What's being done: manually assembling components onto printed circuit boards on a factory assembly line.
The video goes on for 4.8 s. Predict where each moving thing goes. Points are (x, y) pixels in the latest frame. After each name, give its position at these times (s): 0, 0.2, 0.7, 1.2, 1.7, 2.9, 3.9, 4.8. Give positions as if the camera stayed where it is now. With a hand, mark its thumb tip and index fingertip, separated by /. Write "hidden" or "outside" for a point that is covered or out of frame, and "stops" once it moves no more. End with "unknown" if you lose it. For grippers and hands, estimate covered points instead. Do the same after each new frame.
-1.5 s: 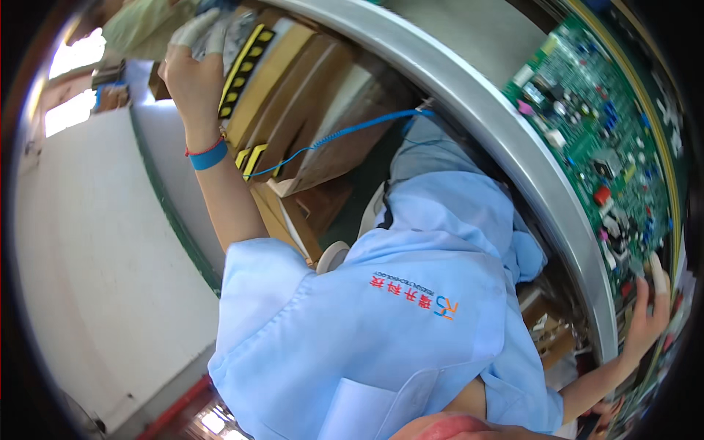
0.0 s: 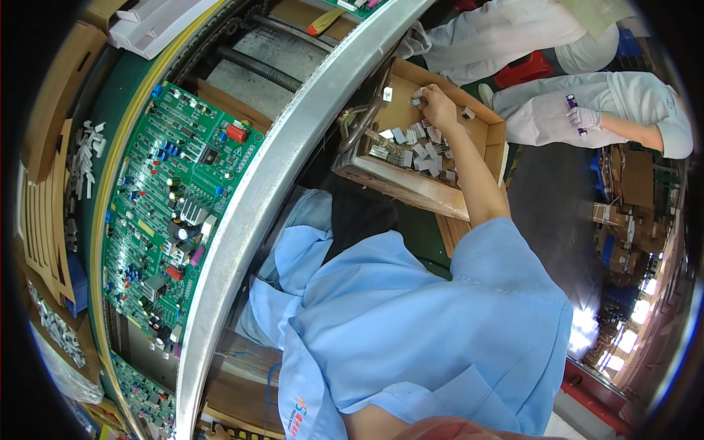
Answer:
yellow and black transformer: hidden hidden hidden hidden hidden (170, 173) (194, 176) (151, 160)
small finned aluminum heat sink: hidden hidden hidden hidden (458, 118) (479, 107) (476, 95) (473, 108)
left hand: (216, 422)/(207, 426) (220, 422)/(207, 426) (203, 421)/(193, 425) (185, 409)/(176, 410) (164, 407)/(157, 400) (185, 190)/(140, 124) (202, 188)/(174, 111) (160, 155)/(149, 154)
right hand: (423, 105)/(417, 94) (422, 104)/(422, 96) (397, 98)/(398, 92) (422, 101)/(421, 91) (452, 125)/(456, 120) (488, 106)/(480, 98) (486, 103)/(477, 94) (482, 110)/(474, 102)

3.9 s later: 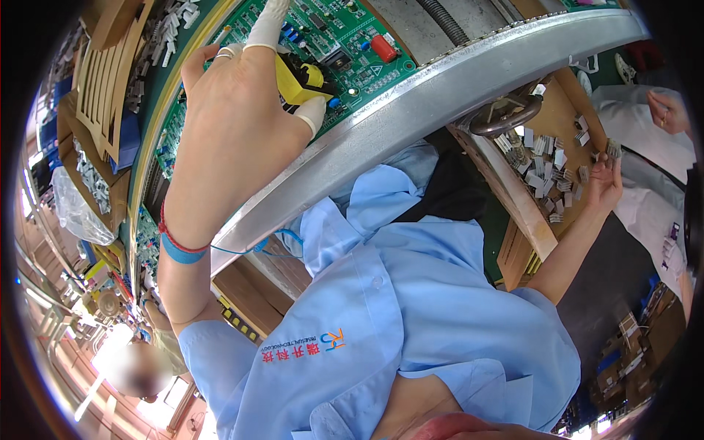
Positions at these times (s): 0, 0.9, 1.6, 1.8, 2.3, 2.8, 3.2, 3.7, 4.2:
yellow and black transformer: (299, 80) (249, 49) (209, 61) (245, 74) (302, 67) (320, 71) (332, 77) (290, 90) (290, 90)
small finned aluminum heat sink: (613, 150) (605, 160) (585, 174) (580, 173) (569, 171) (563, 171) (564, 166) (582, 169) (362, 186)
left hand: (305, 98)/outside (260, 49)/(248, 41) (196, 102)/(215, 28) (253, 88)/(216, 18) (296, 90)/outside (311, 88)/(314, 1) (332, 103)/(309, 24) (175, 432)/outside outside
right hand: (617, 164)/(614, 149) (611, 169)/(609, 155) (595, 181)/(594, 159) (591, 176)/(589, 156) (579, 174)/(578, 154) (573, 173)/(571, 152) (574, 171)/(570, 149) (594, 179)/(592, 145) (403, 204)/(379, 131)

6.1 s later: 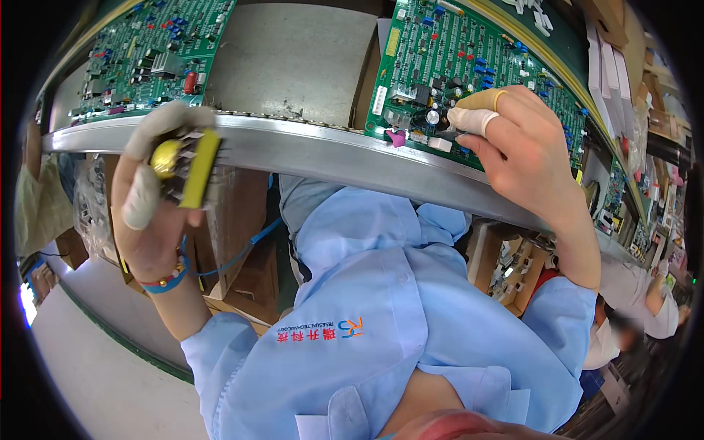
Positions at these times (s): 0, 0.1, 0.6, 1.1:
yellow and black transformer: (187, 167) (261, 124) (418, 86) (528, 124)
left hand: (143, 176)/(176, 94) (252, 181)/(258, 70) (412, 151)/(428, 25) (496, 154)/(585, 84)
right hand: (473, 138)/(467, 119) (473, 140)/(466, 124) (563, 114)/(570, 84) (603, 117)/(617, 104)

